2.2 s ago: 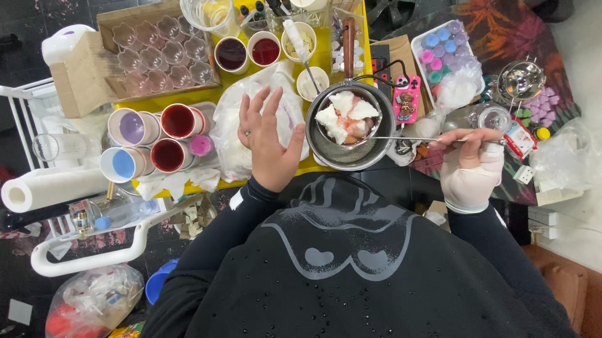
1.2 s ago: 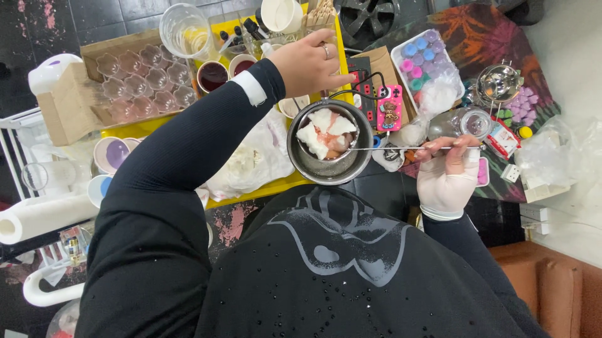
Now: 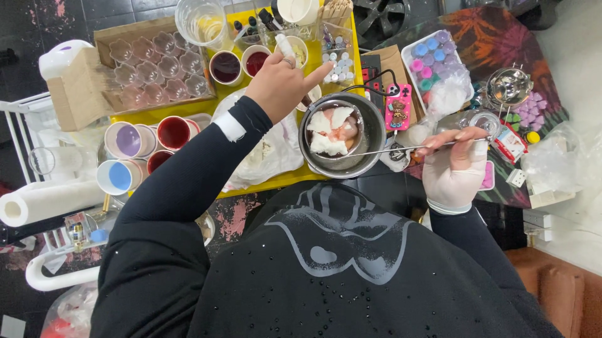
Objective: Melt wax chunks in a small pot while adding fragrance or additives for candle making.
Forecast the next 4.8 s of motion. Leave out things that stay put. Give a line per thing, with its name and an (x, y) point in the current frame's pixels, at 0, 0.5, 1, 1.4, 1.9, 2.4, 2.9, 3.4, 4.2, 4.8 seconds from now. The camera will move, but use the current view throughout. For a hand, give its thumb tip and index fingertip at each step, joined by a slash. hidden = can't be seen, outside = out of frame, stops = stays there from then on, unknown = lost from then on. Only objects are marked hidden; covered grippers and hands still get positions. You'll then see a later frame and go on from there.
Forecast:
long thin metal stirrer: (414, 147) (402, 141) (405, 125) (406, 147) (369, 185) (403, 160) (426, 165) (423, 148) (445, 140) (369, 184)
left hand: (303, 86)/(329, 59) (290, 89)/(323, 60) (288, 89)/(321, 58) (289, 86)/(322, 54) (297, 89)/(324, 54) (292, 87)/(325, 53) stops
right hand: (467, 143)/(458, 142) (441, 139)/(436, 138) (440, 126)/(434, 120) (445, 150)/(441, 145) (378, 197)/(388, 198) (425, 163)/(442, 162) (448, 168)/(462, 173) (448, 144)/(459, 149) (476, 139)/(487, 145) (375, 191)/(386, 193)

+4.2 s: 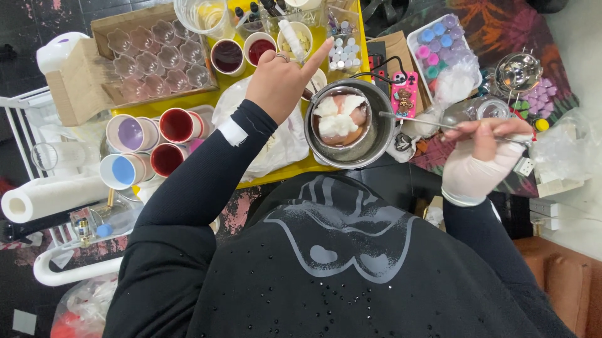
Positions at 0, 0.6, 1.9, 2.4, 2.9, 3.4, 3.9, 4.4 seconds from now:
long thin metal stirrer: (453, 128) (375, 174) (439, 114) (418, 99) (423, 89) (369, 28) (299, 56) (303, 51)
left hand: (294, 76)/(328, 35) (293, 77)/(328, 37) (287, 108)/(300, 68) (348, 125)/(344, 121) (344, 135)/(341, 133) (304, 139)/(297, 111) (248, 168)/(243, 146) (241, 163)/(233, 145)
right hand: (485, 125)/(497, 131) (382, 181)/(393, 183) (475, 110)/(485, 108) (432, 92)/(446, 89) (444, 71)/(454, 70) (389, 9)/(380, 21) (286, 16)/(287, 17) (297, 26)/(298, 7)

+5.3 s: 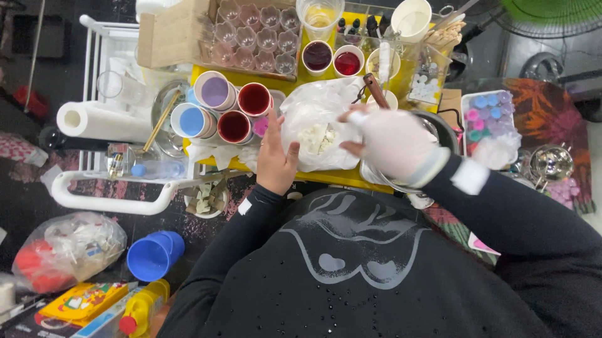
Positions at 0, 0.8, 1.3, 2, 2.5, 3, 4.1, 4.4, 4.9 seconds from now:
white plastic bag of wax chunks: (317, 124) (317, 124) (319, 120) (320, 110) (368, 101) (600, 236) (472, 139) (459, 141) (516, 89)
left hand: (299, 140)/(268, 107) (280, 143)/(282, 103) (283, 136)/(290, 106) (224, 155)/(243, 122) (225, 141)/(251, 109) (243, 95)/(261, 78) (100, 80)/(120, 75) (101, 79)/(120, 77) (235, 58)/(270, 50)
right hand: (343, 146)/(342, 121) (313, 122)/(305, 107) (303, 156)/(310, 135) (332, 137)/(322, 131) (436, 113)/(426, 129) outside (433, 163)/(440, 162) (417, 163)/(417, 163) (442, 156)/(440, 152)

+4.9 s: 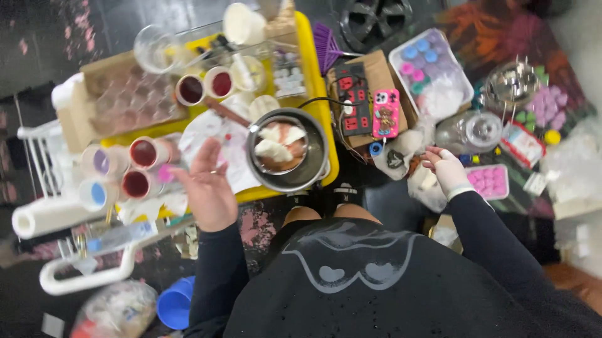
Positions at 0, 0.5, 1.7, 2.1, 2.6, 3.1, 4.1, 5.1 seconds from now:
metal spoon with white wrapped handle: (245, 73) (245, 73) (348, 52) (343, 44) (354, 14) outside (477, 113) (501, 117)
left hand: (168, 172)/(203, 143) (193, 156)/(246, 137) (240, 159)/(268, 144) (241, 159)/(268, 144) (245, 154)/(273, 141) (261, 134)/(298, 130) (346, 119)/(375, 129) (346, 119)/(367, 115)
right hand: (428, 153)/(426, 148) (424, 47)/(418, 53) (369, 57)/(355, 59) (352, 56)/(342, 46) (353, 37)/(344, 25) (413, 10)/outside (459, 124)/(445, 116) (472, 122)/(469, 114)

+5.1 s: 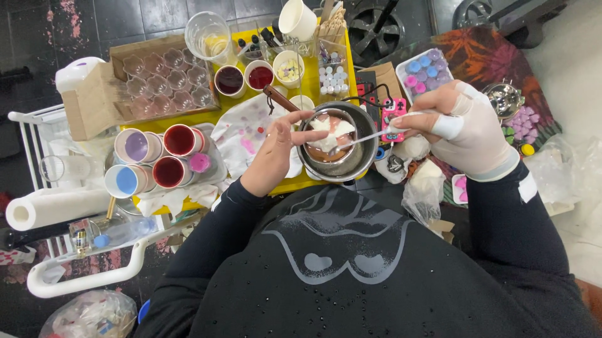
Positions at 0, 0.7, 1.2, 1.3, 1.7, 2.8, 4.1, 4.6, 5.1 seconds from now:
metal spoon with white wrapped handle: (388, 131) (383, 132) (377, 124) (381, 126) (388, 131) (406, 104) (358, 168) (357, 172) (376, 169)
left hand: (281, 123)/(312, 119) (270, 125)/(323, 147) (282, 140)/(326, 158) (280, 139)/(325, 143) (255, 116)/(320, 146) (299, 159)/(287, 100) (300, 154)/(239, 110) (300, 162)/(237, 119) (323, 156)/(238, 92)
right hand: (405, 130)/(398, 122) (413, 121)/(397, 118) (399, 117)/(386, 114) (401, 118)/(392, 115) (413, 121)/(399, 121) (425, 116)/(437, 106) (386, 176)/(375, 167) (378, 187)/(372, 175) (399, 188)/(395, 176)

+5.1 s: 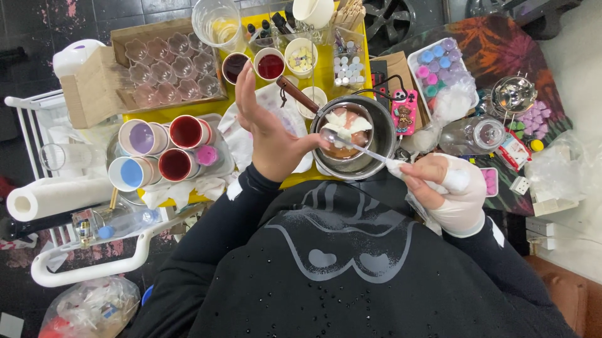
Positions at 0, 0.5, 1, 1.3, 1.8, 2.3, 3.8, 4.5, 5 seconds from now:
metal spoon with white wrapped handle: (386, 161) (388, 166) (391, 160) (387, 162) (387, 162) (390, 159) (369, 147) (385, 139) (397, 144)
left hand: (331, 147)/(245, 77) (331, 143)/(247, 66) (333, 144)/(259, 72) (327, 134)/(269, 74) (328, 139)/(273, 78) (330, 140)/(271, 79) (318, 116)/(298, 59) (314, 119)/(308, 63) (304, 112)/(301, 70)
right hand: (408, 181)/(405, 168) (414, 181)/(409, 172) (417, 172)/(412, 162) (410, 175)/(405, 165) (411, 167)/(402, 162) (415, 163)/(406, 158) (404, 155)/(399, 144) (427, 137)/(416, 132) (404, 161)/(408, 149)

